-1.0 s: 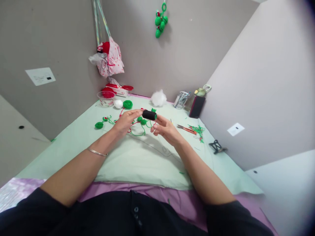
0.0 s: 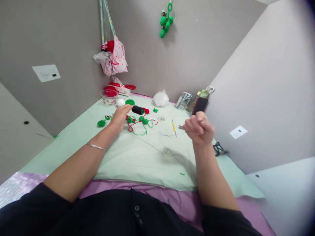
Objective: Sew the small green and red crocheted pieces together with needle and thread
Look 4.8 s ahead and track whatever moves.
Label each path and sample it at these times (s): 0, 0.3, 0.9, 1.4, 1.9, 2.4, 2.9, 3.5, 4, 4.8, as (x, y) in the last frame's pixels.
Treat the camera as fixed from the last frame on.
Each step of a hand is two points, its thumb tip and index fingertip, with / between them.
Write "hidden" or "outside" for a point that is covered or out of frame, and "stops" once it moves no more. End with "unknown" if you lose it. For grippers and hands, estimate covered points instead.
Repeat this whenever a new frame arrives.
black thread spool: (138, 110) (126, 101) (148, 113) (142, 106) (143, 108) (143, 108) (142, 107) (143, 106) (145, 111) hidden
orange-handled thread snips: (182, 128) (182, 128) (182, 128) (183, 128) (184, 128) (184, 130) (184, 130) (180, 116) (166, 119) (217, 113)
length of black thread: (167, 151) (167, 152) (165, 150) (164, 149) (166, 150) (166, 149) (166, 148) (165, 147) (162, 145) (170, 145)
left hand: (134, 106)/(132, 109) (121, 100)/(121, 102) (144, 109)/(144, 112) (138, 105)/(137, 107) (138, 105)/(137, 108) (139, 106)/(138, 108) (137, 105)/(137, 107) (136, 105)/(137, 107) (139, 107)/(139, 109) unknown
right hand: (198, 118)/(195, 122) (197, 127)/(185, 128) (152, 128)/(146, 125) (177, 125)/(175, 126) (188, 130)/(185, 129) (189, 131)/(186, 130) (189, 133)/(186, 132) (174, 111)/(171, 114) (157, 115)/(155, 122) (210, 106)/(207, 115)

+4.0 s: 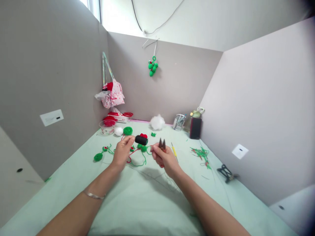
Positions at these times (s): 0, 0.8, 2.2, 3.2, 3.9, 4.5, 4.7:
black thread spool: (141, 140) hidden (134, 134) (112, 128) (145, 144) (148, 148) (155, 157)
orange-handled thread snips: (162, 149) (210, 139) (178, 150) (189, 146) (160, 157) (166, 152) (165, 152)
length of black thread: (162, 178) (170, 179) (170, 183) stops
right hand: (153, 145)/(152, 152) (201, 133)/(201, 142) (167, 146)/(164, 150) (180, 147)/(180, 147) (155, 152)/(153, 159) (159, 155)/(157, 150) (156, 153)/(154, 147)

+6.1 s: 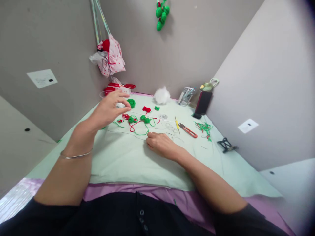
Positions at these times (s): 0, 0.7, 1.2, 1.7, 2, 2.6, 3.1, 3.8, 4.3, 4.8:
length of black thread: (169, 130) (169, 147) (170, 148) (170, 147) (170, 147) (165, 143) (164, 145) (170, 148) (170, 147) (163, 119)
left hand: (132, 110)/(129, 110) (110, 115)/(108, 119) (114, 113)/(111, 116) (157, 117)/(157, 119) (155, 119)/(156, 120) (155, 121)/(155, 122) (152, 118)/(151, 120) (157, 122)/(158, 124) (158, 120)/(162, 127) (150, 117)/(150, 123)
right hand: (151, 143)/(151, 147) (157, 125)/(158, 127) (158, 122)/(159, 124) (161, 118)/(162, 120) (156, 121)/(157, 123) (155, 122)/(157, 125) (152, 125)/(149, 122) (156, 121)/(155, 120) (165, 115)/(164, 116) (214, 105)/(217, 108)

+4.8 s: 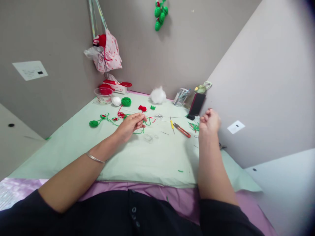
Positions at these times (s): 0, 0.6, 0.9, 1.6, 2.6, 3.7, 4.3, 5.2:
length of black thread: (158, 118) (152, 132) (165, 118) (152, 106) (160, 108) (156, 134) (169, 120) (162, 134)
left hand: (146, 115)/(146, 122) (151, 118)/(152, 126) (148, 113)/(152, 125) (100, 94)/(102, 97) (143, 112)/(141, 120) (150, 124)/(147, 132) (145, 116)/(143, 124) (145, 111)/(149, 123)
right hand: (207, 107)/(209, 109) (152, 126)/(154, 131) (177, 107)/(175, 110) (199, 101)/(199, 105) (184, 100)/(182, 106) (152, 127)/(152, 131) (203, 111)/(197, 118) (161, 117)/(162, 122)

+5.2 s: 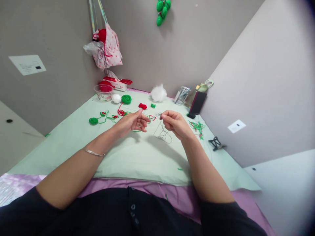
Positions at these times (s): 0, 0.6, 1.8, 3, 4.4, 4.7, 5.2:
left hand: (146, 109)/(149, 121) (144, 112)/(143, 116) (142, 110)/(140, 113) (134, 110)/(133, 110) (138, 106)/(135, 107) (133, 104)/(131, 106) (128, 102)/(127, 103)
right hand: (162, 115)/(162, 120) (174, 110)/(173, 115) (169, 112)/(169, 116) (180, 102)/(181, 109) (191, 99)/(192, 105) (194, 98)/(194, 104) (195, 98)/(196, 104)

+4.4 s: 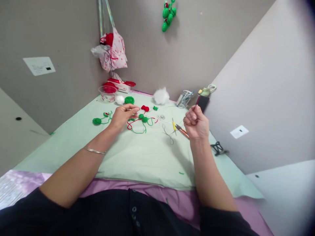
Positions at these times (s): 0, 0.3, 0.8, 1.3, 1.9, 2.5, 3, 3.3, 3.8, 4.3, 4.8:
length of black thread: (170, 132) (170, 132) (171, 132) (171, 132) (171, 127) (173, 138) (157, 141) (159, 141) stops
sewing needle: hidden hidden hidden hidden (167, 134) hidden hidden hidden (158, 121) (156, 124) (157, 121)
left hand: (141, 108)/(139, 109) (137, 106)/(135, 108) (132, 104)/(131, 105) (134, 104)/(127, 105) (142, 115)/(142, 116) (116, 96)/(112, 94) (133, 104)/(132, 108) (146, 114)/(144, 118) (156, 127)/(152, 129) (155, 125)/(152, 129) (152, 120)/(150, 123)
right hand: (194, 103)/(195, 109) (198, 102)/(198, 108) (199, 102)/(199, 108) (198, 103)/(198, 108) (206, 101)/(206, 107) (171, 131)/(169, 136) (169, 130)/(167, 133) (166, 131)/(164, 132) (161, 119)/(162, 119) (157, 126)/(156, 125) (157, 120)/(157, 122)

